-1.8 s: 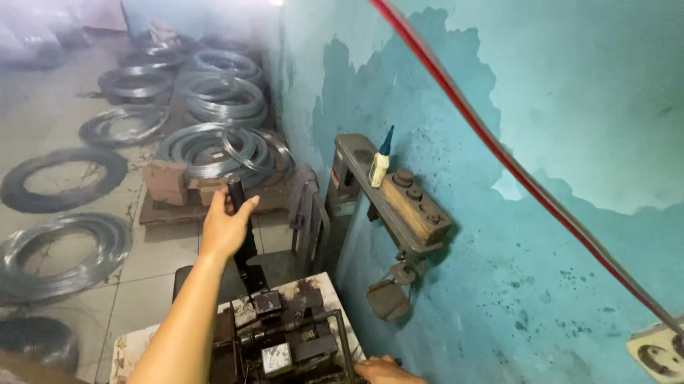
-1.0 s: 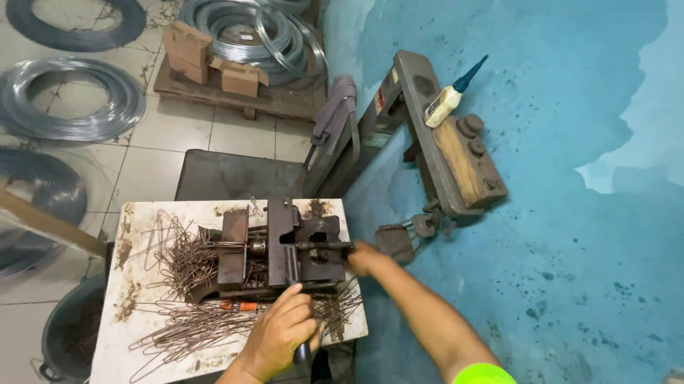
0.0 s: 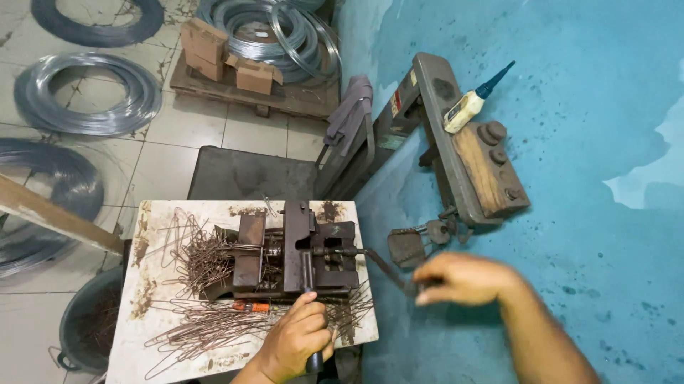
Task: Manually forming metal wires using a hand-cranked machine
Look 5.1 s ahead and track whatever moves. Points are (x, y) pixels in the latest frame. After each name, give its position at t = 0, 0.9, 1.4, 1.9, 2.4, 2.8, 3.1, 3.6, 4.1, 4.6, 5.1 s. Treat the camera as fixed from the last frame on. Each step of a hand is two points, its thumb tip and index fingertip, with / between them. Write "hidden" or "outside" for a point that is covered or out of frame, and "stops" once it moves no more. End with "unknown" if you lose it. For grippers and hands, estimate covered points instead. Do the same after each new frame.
black metal clamp lever: (308, 284) (307, 284) (308, 283) (319, 228) (298, 135) stops
metal crank handle: (390, 272) (367, 226) outside outside outside (444, 371) (407, 320) stops
thin bent wire piece: hidden hidden hidden hidden hidden hidden hidden hidden hidden (284, 307) (285, 252)
left hand: (335, 334)/(325, 339) (336, 331)/(324, 339) (338, 338)/(325, 339) (353, 212)/(328, 227) (296, 166)/(285, 131) (276, 257)/(275, 246) (212, 314)/(202, 303) (173, 345)/(195, 321) (198, 324)/(188, 329) (254, 307)/(256, 304) (238, 266)/(240, 259)
right hand: (420, 305)/(412, 283) (369, 194)/(369, 183) (412, 313)/(410, 293) (398, 311)/(433, 329) (390, 322)/(419, 339) (377, 318)/(392, 325) (346, 324)/(349, 307) (279, 326)/(268, 317) (275, 329)/(271, 311) (311, 313)/(311, 301) (331, 255)/(332, 250)

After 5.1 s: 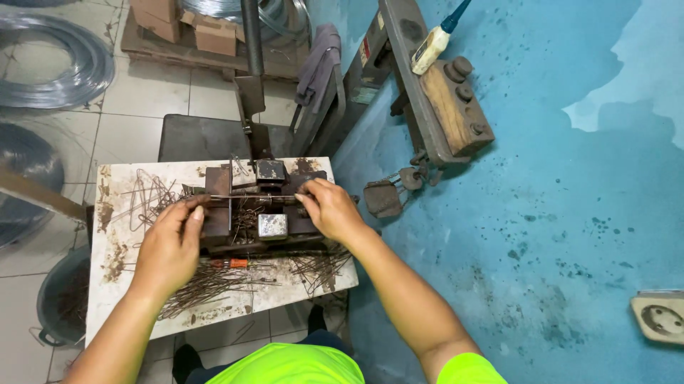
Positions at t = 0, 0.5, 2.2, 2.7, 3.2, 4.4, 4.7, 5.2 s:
black metal clamp lever: (254, 75) (254, 75) (254, 75) (252, 67) (266, 117) (279, 230) stops
metal crank handle: (354, 199) (354, 199) (347, 198) (344, 211) (384, 244) (331, 157) (337, 218) (335, 197)
left hand: (202, 211)/(205, 206) (235, 223)/(236, 200) (238, 228)/(242, 182) (257, 82)/(230, 59) (304, 97)/(284, 108) (311, 271)/(299, 278) stops
right hand: (300, 199)/(301, 195) (280, 201)/(281, 198) (337, 225)/(337, 209) (328, 245)/(329, 220) (358, 275)/(347, 260) (342, 153)/(338, 140) (363, 271)/(369, 265) (343, 219)/(346, 218)

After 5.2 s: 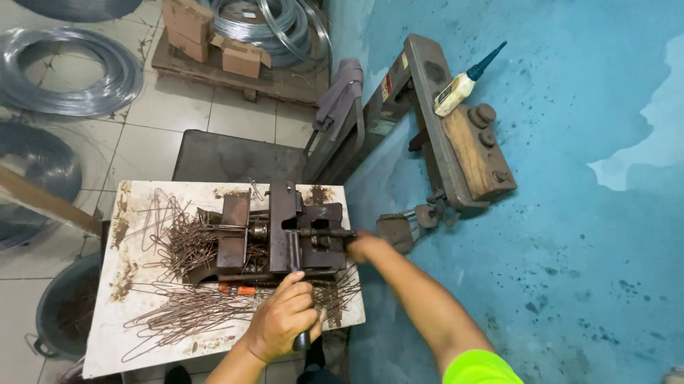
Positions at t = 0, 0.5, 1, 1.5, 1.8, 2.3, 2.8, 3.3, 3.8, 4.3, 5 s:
black metal clamp lever: (295, 267) (295, 265) (294, 266) (295, 266) (297, 263) (298, 150) (282, 116) stops
metal crank handle: (352, 237) (353, 200) (378, 239) (351, 224) (360, 271) (424, 308) (407, 308) (371, 244) stops
left hand: (323, 310)/(308, 321) (324, 311)/(310, 321) (325, 311)/(310, 323) (326, 312)/(313, 320) (329, 312)/(317, 314) (338, 146)/(304, 153) (286, 148)/(282, 119) (217, 292)/(209, 280) (171, 333)/(164, 318) (151, 337)/(156, 311) (242, 295)/(242, 288)
right hand: (353, 253)/(357, 252) (358, 184)/(358, 176) (405, 251)/(402, 248) (347, 215)/(345, 213) (356, 301)/(357, 286) (407, 287)/(448, 301) (386, 301)/(419, 318) (336, 309)/(340, 300) (252, 335)/(255, 324) (279, 329)/(279, 317) (318, 289)/(313, 284)

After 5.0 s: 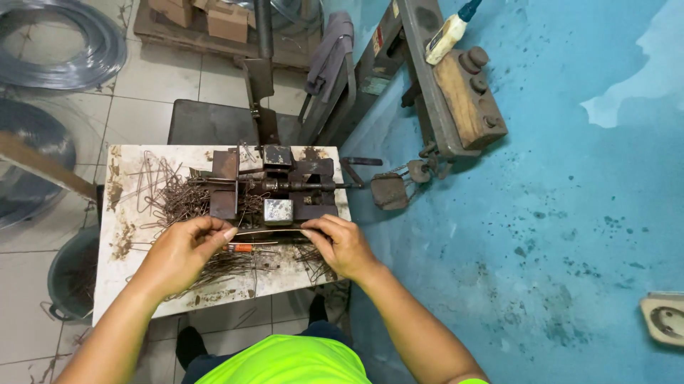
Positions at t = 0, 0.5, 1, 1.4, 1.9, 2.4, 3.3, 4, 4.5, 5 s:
black metal clamp lever: (263, 60) (263, 60) (263, 60) (263, 60) (263, 60) (263, 60) (265, 44) (284, 212) stops
metal crank handle: (352, 173) (352, 173) (352, 173) (352, 173) (357, 188) (340, 156) (339, 209) (361, 151) (348, 218) (343, 184)
thin bent wire piece: (267, 231) (256, 181) (249, 179) hidden hidden hidden hidden hidden hidden hidden
left hand: (230, 238)/(231, 233) (221, 206)/(218, 193) (249, 209)/(243, 180) (244, 198)/(243, 189) (247, 210)/(242, 186) (239, 206)/(248, 170) outside (319, 257)/(303, 255) (313, 250)/(299, 261) (316, 248)/(298, 259)
right hand: (304, 233)/(300, 228) (302, 183)/(303, 182) (280, 180)/(281, 180) (243, 234)/(249, 233) (346, 210)/(352, 207) (341, 196)/(343, 156) (332, 229)/(332, 220) (380, 141)/(385, 128) (363, 261)/(363, 253) (340, 188)/(337, 183)

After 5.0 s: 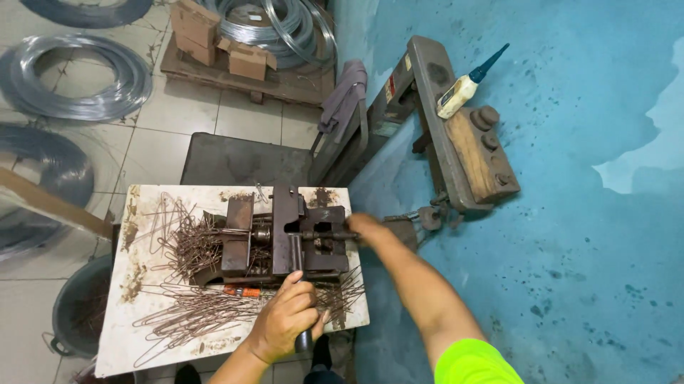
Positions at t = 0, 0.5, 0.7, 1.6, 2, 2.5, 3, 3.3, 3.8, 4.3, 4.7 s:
black metal clamp lever: (296, 267) (296, 265) (295, 265) (296, 270) (297, 266) (301, 248) (288, 119) (284, 118) stops
metal crank handle: (354, 233) (364, 198) (351, 236) (355, 279) (373, 209) (359, 258) (423, 317) (409, 310) (367, 271) stops
left hand: (328, 310)/(309, 322) (327, 310)/(311, 320) (325, 307)/(310, 319) (324, 310)/(310, 323) (327, 311)/(311, 321) (337, 285)/(325, 292) (314, 115)/(288, 92) (288, 130)/(267, 91) (188, 296)/(183, 287) (177, 325)/(174, 314) (155, 324)/(167, 310)
right hand: (350, 234)/(347, 229) (378, 182)/(379, 169) (353, 239)/(353, 238) (365, 313)/(372, 308) (385, 181)/(386, 167) (349, 272)/(350, 266) (401, 304)/(409, 318) (390, 304)/(397, 314) (356, 298)/(359, 275) (310, 333)/(310, 317) (322, 329)/(323, 310)

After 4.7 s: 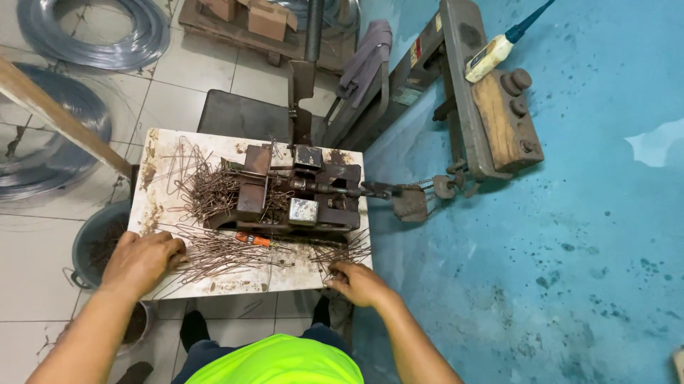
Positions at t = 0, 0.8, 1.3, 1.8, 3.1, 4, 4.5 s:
black metal clamp lever: (308, 62) (308, 62) (308, 62) (308, 62) (308, 62) (313, 55) (323, 178)
metal crank handle: (374, 190) (374, 190) (374, 190) (374, 190) (380, 169) (385, 222) (410, 234)
thin bent wire piece: hidden (297, 227) (287, 179) (289, 187) hidden hidden hidden
left hand: (168, 259)/(180, 249) (271, 226)/(267, 225) (269, 202)/(267, 177) (282, 196)/(279, 182) (269, 207)/(282, 171) (344, 7)/outside (370, 172)/(342, 176)
right hand: (327, 283)/(329, 267) (328, 232)/(325, 231) (321, 186)/(318, 185) (307, 198)/(306, 197) (363, 212)/(372, 173) (349, 255)/(357, 230) (391, 284)/(386, 266)

